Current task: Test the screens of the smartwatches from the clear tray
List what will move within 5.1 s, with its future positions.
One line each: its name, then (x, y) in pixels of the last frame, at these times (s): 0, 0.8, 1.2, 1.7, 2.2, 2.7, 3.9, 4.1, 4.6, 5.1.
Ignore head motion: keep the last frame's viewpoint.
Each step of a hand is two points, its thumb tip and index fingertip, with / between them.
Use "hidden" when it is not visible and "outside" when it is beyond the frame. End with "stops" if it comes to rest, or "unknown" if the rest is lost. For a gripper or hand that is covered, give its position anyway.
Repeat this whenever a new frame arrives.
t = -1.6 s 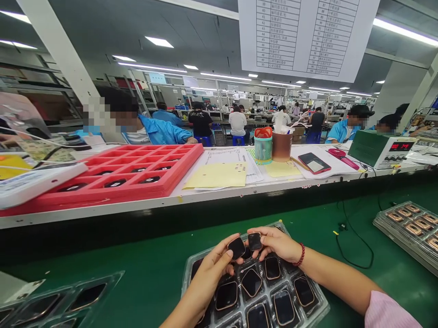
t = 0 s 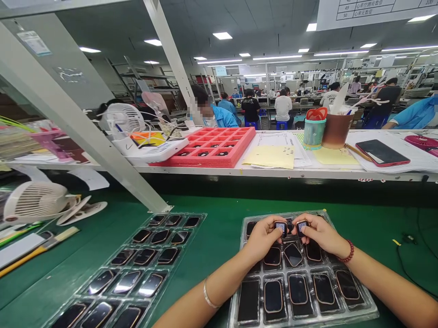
right hand: (299, 227)/(293, 225) (299, 225)/(294, 226) (299, 235)/(292, 223) (299, 235)/(290, 226) (299, 229)/(292, 224) (300, 235)/(292, 221) (299, 231)/(293, 228) (299, 231)/(293, 227) (300, 237)/(290, 222) (301, 239)/(290, 224)

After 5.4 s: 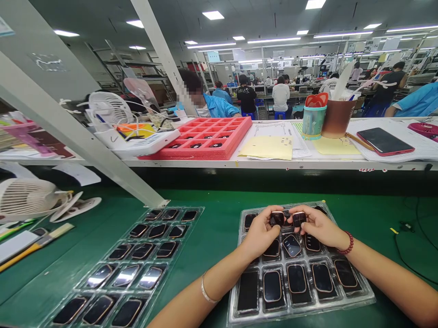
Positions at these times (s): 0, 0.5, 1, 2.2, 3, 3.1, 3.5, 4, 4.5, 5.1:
left hand: (281, 228)/(284, 211) (277, 230)/(284, 210) (283, 225)/(284, 212) (285, 224)/(285, 217) (282, 217)/(285, 214) (283, 218)/(285, 214) (283, 226)/(284, 213) (282, 226)/(283, 212) (283, 224)/(285, 209) (282, 220)/(287, 215)
right hand: (299, 228)/(290, 214) (300, 228)/(289, 212) (299, 227)/(289, 215) (297, 224)/(289, 218) (298, 221)/(293, 218) (298, 222)/(293, 216) (298, 225)/(292, 212) (299, 224)/(291, 212) (298, 226)/(293, 216) (300, 222)/(298, 222)

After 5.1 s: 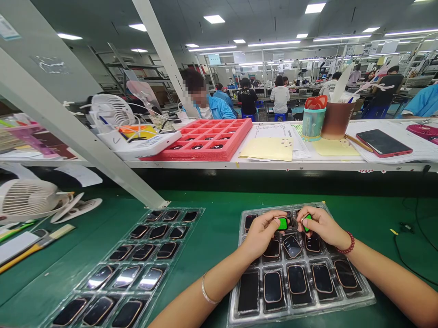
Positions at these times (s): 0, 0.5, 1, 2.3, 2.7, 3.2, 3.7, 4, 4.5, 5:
left hand: (282, 220)/(288, 215) (284, 226)/(285, 213) (281, 229)/(283, 209) (287, 229)/(285, 208) (286, 226)/(287, 207) (288, 228)/(289, 212) (286, 231)/(288, 215) (286, 224)/(288, 217) (287, 228)/(288, 213) (285, 232)/(287, 211)
right hand: (300, 222)/(298, 223) (300, 224)/(292, 212) (300, 228)/(290, 210) (298, 227)/(293, 208) (299, 227)/(294, 214) (298, 228)/(293, 216) stops

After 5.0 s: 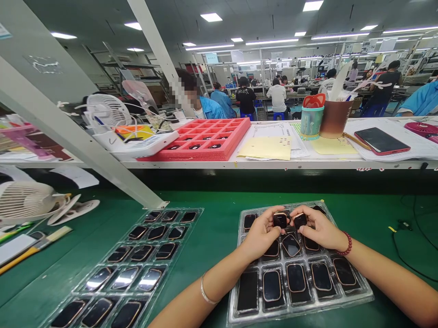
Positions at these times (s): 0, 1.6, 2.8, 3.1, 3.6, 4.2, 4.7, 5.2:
rose-gold smartwatch: (280, 220) (279, 221) hidden hidden (270, 217) (271, 209) (281, 217) (281, 218)
rose-gold smartwatch: (300, 220) hidden hidden hidden (295, 214) (294, 212) (291, 216) (290, 219)

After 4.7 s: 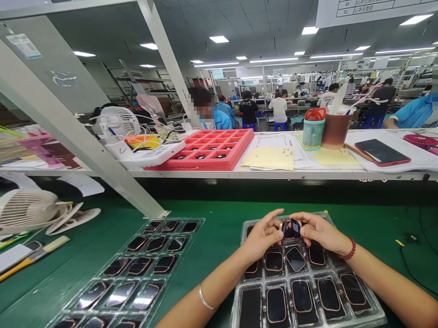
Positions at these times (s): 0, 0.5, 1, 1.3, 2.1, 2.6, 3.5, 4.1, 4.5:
rose-gold smartwatch: (285, 229) (286, 229) (287, 229) (279, 221) (265, 241) (255, 309) (251, 303) stops
rose-gold smartwatch: (296, 228) (295, 230) (295, 230) (298, 222) (299, 223) (301, 227) (301, 225) (306, 221) (334, 249)
rose-gold smartwatch: (276, 304) (276, 304) (276, 304) (276, 304) (276, 304) (276, 304) (285, 239) (281, 232) (283, 233)
left hand: (286, 232)/(283, 211) (287, 234)/(285, 214) (287, 234)/(285, 215) (283, 226)/(283, 214) (267, 246)/(273, 238) (256, 308)/(267, 293) (290, 237)/(290, 232) (285, 230)/(285, 224) (285, 232)/(286, 225)
right hand: (299, 230)/(289, 219) (297, 233)/(288, 221) (297, 234)/(288, 222) (298, 226)/(290, 213) (301, 224)/(293, 211) (303, 228)/(293, 216) (303, 226)/(293, 214) (305, 216)/(300, 214) (329, 251)/(323, 249)

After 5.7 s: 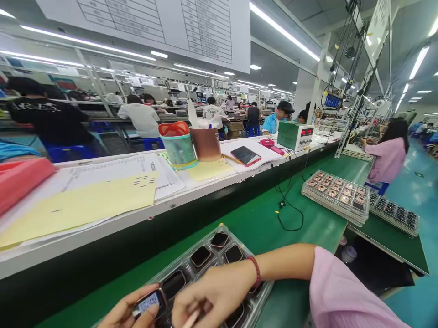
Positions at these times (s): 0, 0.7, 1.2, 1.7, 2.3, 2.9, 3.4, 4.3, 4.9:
rose-gold smartwatch: hidden hidden (153, 297) (150, 310) (146, 317) (147, 315) (148, 316) (149, 317) (153, 309)
rose-gold smartwatch: (192, 318) (179, 276) (184, 271) (189, 275) (191, 276) (191, 278) (190, 281) (190, 283) (194, 275)
right hand: outside (189, 275)/(167, 272) (184, 278)/(170, 268) (185, 279)/(174, 278) (188, 285)/(175, 283) (181, 287)/(176, 287) (179, 289)/(176, 290) (178, 283)/(176, 292) (188, 288)/(177, 288)

